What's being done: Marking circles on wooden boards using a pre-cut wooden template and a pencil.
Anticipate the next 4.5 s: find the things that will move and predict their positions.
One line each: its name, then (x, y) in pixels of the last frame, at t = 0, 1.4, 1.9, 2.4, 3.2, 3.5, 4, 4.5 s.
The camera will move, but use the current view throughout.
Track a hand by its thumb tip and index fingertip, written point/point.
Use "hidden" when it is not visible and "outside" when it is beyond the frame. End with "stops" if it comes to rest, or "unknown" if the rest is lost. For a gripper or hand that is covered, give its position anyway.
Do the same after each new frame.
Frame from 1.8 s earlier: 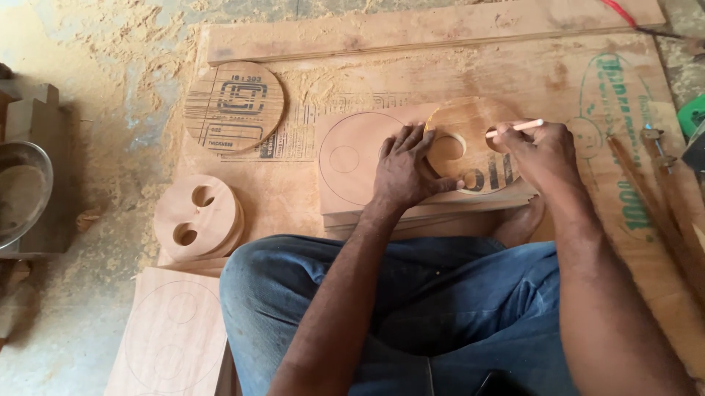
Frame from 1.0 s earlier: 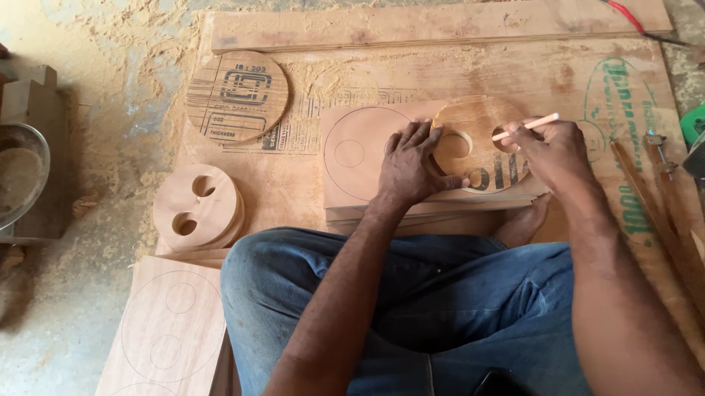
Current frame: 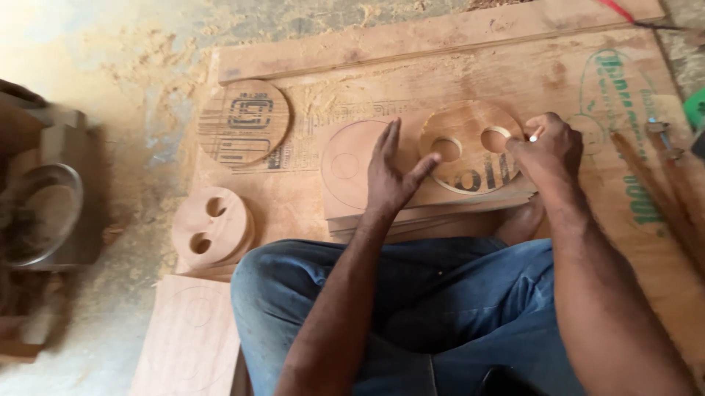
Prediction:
pencil: (535, 135) hidden hidden hidden (442, 156) (437, 158) (435, 162) (433, 163)
round wooden template with two holes and black lettering: (471, 146) hidden hidden (440, 154) (381, 159) (375, 166) stops
rectangular plywood board with pencilled circles: (424, 161) (155, 217) (179, 371) outside stops
left hand: (439, 163)/(395, 121) (37, 300)/(84, 303) outside outside (344, 170)/(333, 147) (333, 169)/(325, 167) (332, 171)/(327, 171) (332, 171)/(328, 173)

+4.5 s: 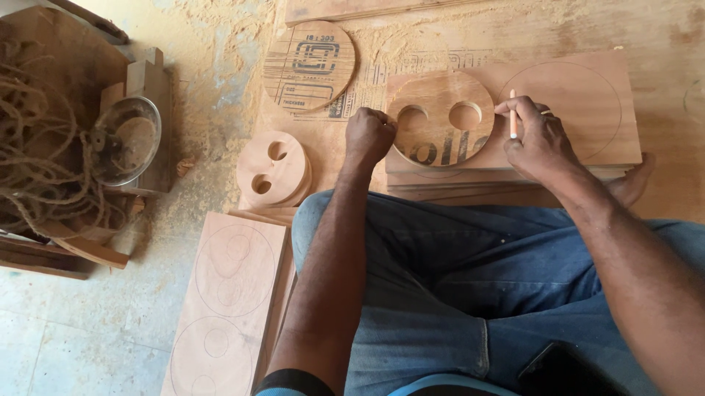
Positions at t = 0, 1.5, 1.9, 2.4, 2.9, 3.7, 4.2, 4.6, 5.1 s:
pencil: (512, 116) (514, 115) (515, 114) (547, 97) (428, 102) (403, 87) (410, 99) (512, 88) (455, 105)
round wooden template with two holes and black lettering: (441, 119) (442, 118) (441, 117) (443, 119) (426, 118) (416, 118) (418, 120) (442, 113) (435, 114)
left hand: (394, 121)/(388, 123) (395, 120)/(391, 121) (396, 121)/(393, 122) (386, 114)/(370, 100) (408, 153)/(384, 92) (402, 149)/(382, 99) (400, 152)/(381, 101) (422, 156)/(384, 86) (437, 158)/(420, 96)
right hand: (513, 139)/(502, 109) (513, 140)/(504, 108) (515, 139)/(505, 109) (524, 121)/(527, 91) (416, 104)/(420, 100) (398, 101)/(420, 108) (398, 107)/(403, 108) (497, 89)/(500, 76) (441, 106)/(449, 98)

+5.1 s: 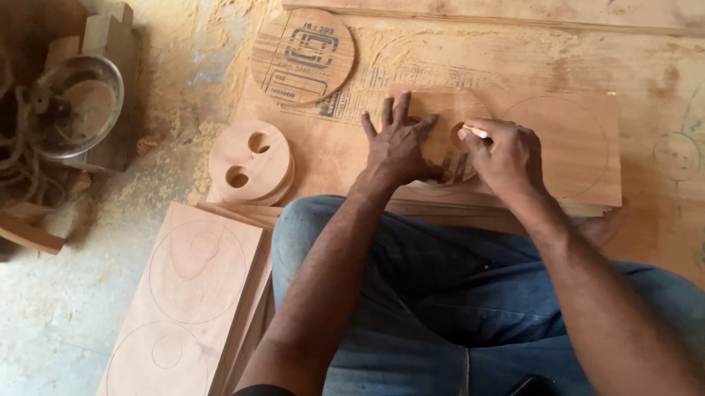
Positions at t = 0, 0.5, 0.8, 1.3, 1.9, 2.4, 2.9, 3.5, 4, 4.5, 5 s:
pencil: (475, 131) (470, 114) (485, 136) (556, 152) (644, 145) (646, 145) (651, 144) (652, 146) (654, 147) (668, 122) (552, 132)
round wooden template with two holes and black lettering: (446, 135) (441, 140) (440, 139) (463, 142) (559, 139) (555, 138) (558, 138) (559, 138) (560, 139) stops
left hand: (443, 179)/(433, 114) (443, 182)/(436, 115) (440, 183)/(431, 116) (426, 149)/(410, 126) (516, 191)/(516, 103) (519, 185)/(503, 89) (519, 184)/(501, 83) (519, 185)/(500, 84) (521, 186)/(502, 84) (536, 180)/(506, 84) (531, 182)/(505, 91)
right hand: (462, 129)/(469, 123) (461, 125)/(475, 129) (471, 142)/(473, 135) (538, 161)/(542, 143) (630, 158)/(630, 134) (627, 159)/(628, 134) (628, 159)/(630, 136) (630, 163)/(631, 136) (631, 163)/(632, 136) (652, 122)/(646, 110) (536, 130)/(542, 125)

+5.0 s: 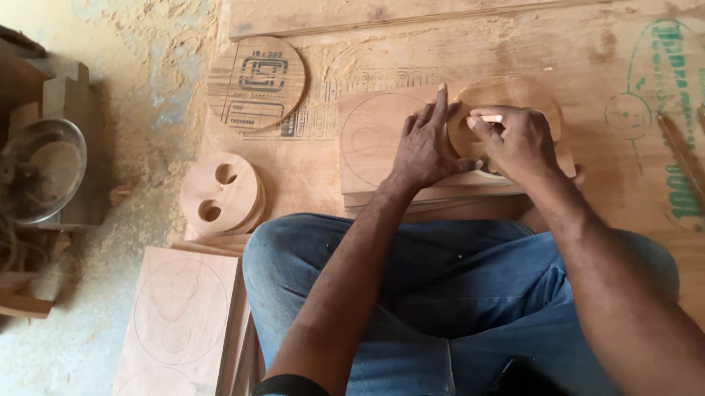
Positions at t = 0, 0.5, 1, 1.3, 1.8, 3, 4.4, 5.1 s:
pencil: (487, 119) (477, 109) (592, 89) (561, 109) (545, 96) (596, 118) hidden (490, 128)
round wooden template with two holes and black lettering: (504, 124) (501, 126) (504, 128) (497, 128) (495, 127) (539, 117) (491, 135) (424, 133)
rectangular plywood board with pencilled circles: (454, 134) (454, 134) (454, 134) (454, 134) (454, 134) (441, 141) (169, 345) (154, 357)
left hand: (482, 167)/(440, 87) (482, 168)/(444, 90) (483, 170)/(447, 97) (478, 170)/(442, 96) (476, 170)/(431, 90) (343, 122)/(305, 122) outside (363, 126)/(343, 114)
right hand: (471, 119)/(478, 113) (471, 117)/(486, 122) (578, 90)/(566, 99) (542, 108)/(548, 108) (531, 107)/(543, 114) (591, 121)/(602, 112) (471, 146)/(494, 134) (471, 157)/(479, 123)

